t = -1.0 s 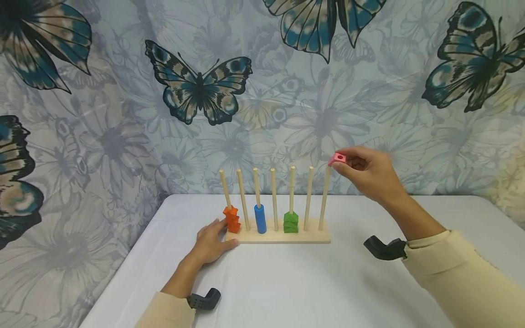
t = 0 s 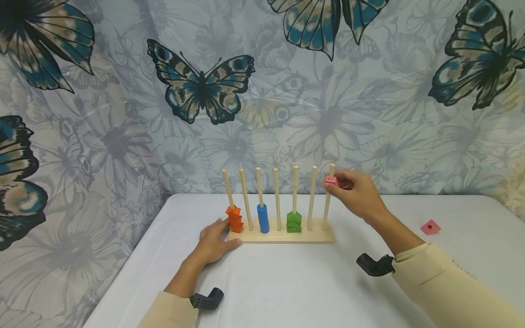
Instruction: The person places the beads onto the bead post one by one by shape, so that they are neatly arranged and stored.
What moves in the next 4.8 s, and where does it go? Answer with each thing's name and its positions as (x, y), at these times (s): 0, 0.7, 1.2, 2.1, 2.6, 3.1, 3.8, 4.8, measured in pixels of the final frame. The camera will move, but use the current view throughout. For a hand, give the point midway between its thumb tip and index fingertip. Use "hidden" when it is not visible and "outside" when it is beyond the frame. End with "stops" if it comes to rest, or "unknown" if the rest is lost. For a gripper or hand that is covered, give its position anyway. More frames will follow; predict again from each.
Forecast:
pink trapezoid bead: (330, 181) (326, 209) (324, 223) stops
pink trapezoid bead: (431, 228) (431, 228) (431, 228) (431, 228) (431, 228) (431, 228) (431, 227) (430, 208)
right hand: (334, 184) (329, 211) (333, 227) (355, 206) (411, 193) (450, 194) (440, 219) (435, 212)

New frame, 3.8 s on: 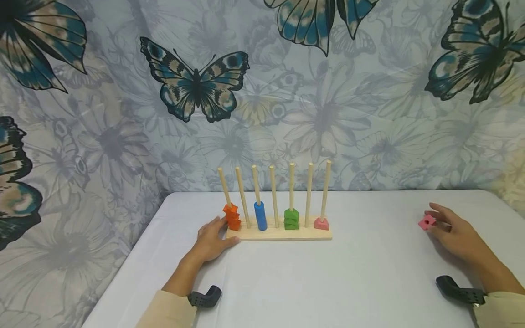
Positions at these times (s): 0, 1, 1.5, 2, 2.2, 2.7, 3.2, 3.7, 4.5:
pink trapezoid bead: (427, 222) (426, 205) (416, 192) (403, 171) (398, 164) (354, 151) (332, 157) (330, 158) (327, 186)
right hand: (437, 214) (432, 207) (420, 197) (409, 175) (400, 168) (359, 154) (336, 160) (332, 164) (329, 188)

